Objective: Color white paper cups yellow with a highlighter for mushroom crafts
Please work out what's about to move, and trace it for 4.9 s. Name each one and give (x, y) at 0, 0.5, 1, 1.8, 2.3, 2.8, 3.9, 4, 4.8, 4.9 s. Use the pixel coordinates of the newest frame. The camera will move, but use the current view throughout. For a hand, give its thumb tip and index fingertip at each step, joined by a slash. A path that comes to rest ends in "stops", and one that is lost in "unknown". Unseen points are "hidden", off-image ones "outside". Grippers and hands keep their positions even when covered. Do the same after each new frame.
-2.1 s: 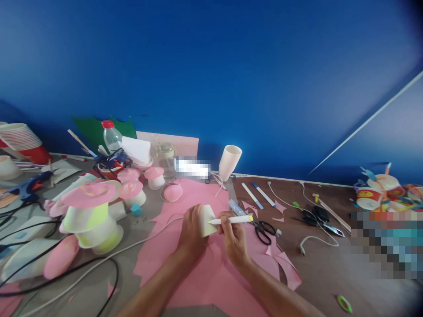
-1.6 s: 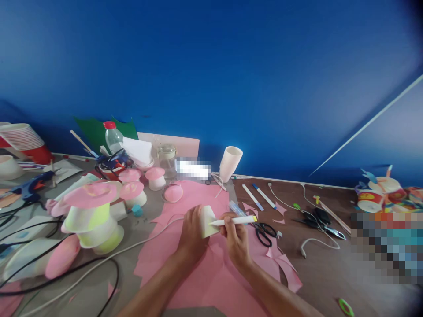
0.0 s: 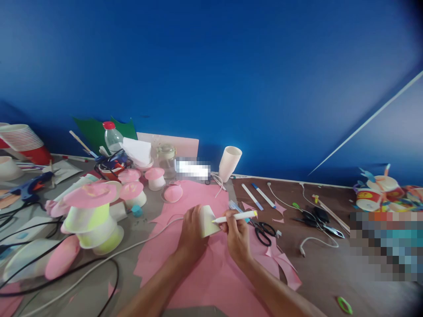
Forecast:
yellow highlighter with white barrel: (235, 217) (236, 217) (233, 220) (222, 228) (226, 225) hidden (234, 219) stops
left hand: (206, 223)/(206, 209) (206, 223)/(205, 209) (206, 223)/(205, 210) (202, 225)/(199, 205) (205, 222)/(193, 201) (199, 223)/(195, 203) (202, 223)/(200, 205) stops
right hand: (227, 209)/(227, 228) (229, 211)/(224, 225) (227, 212)/(223, 226) (217, 225)/(213, 214) (220, 220)/(217, 214) unknown

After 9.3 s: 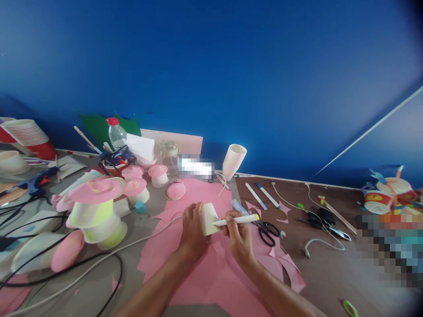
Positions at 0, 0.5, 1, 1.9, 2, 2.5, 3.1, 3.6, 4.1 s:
yellow highlighter with white barrel: (237, 220) (240, 217) (239, 217) (230, 225) (226, 225) (228, 223) (245, 215) (239, 216) (239, 215)
right hand: (228, 213)/(226, 224) (232, 209)/(230, 222) (230, 209)/(231, 224) (223, 223)/(220, 214) (220, 225)/(217, 215) (221, 220)/(218, 214) (238, 210)/(230, 209) (234, 211)/(226, 217) (229, 211)/(224, 219)

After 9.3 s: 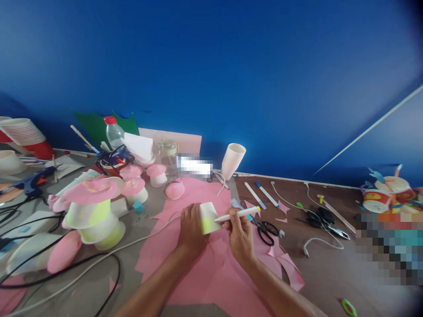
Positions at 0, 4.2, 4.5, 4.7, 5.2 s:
white paper cup partly colored yellow: (210, 217) (200, 210) (200, 211) (202, 211) (213, 215)
yellow highlighter with white barrel: (238, 214) (213, 233) (221, 226) (224, 222) (229, 219)
right hand: (230, 208)/(226, 217) (207, 224)/(203, 218) (213, 222)/(212, 211) (216, 222)/(218, 207) (221, 218)/(224, 203)

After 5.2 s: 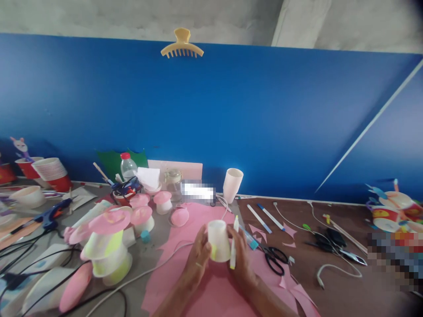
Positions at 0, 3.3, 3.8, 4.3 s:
yellow highlighter with white barrel: (234, 245) (225, 238) (226, 240) (227, 243)
pink paper mushroom cap: (180, 216) (187, 219) (185, 231) (187, 232)
left hand: (212, 241)/(213, 225) (179, 210)/(186, 209) (183, 223)/(185, 222) (190, 230)/(187, 226)
right hand: (227, 244)/(228, 227) (214, 246)/(218, 225) unknown

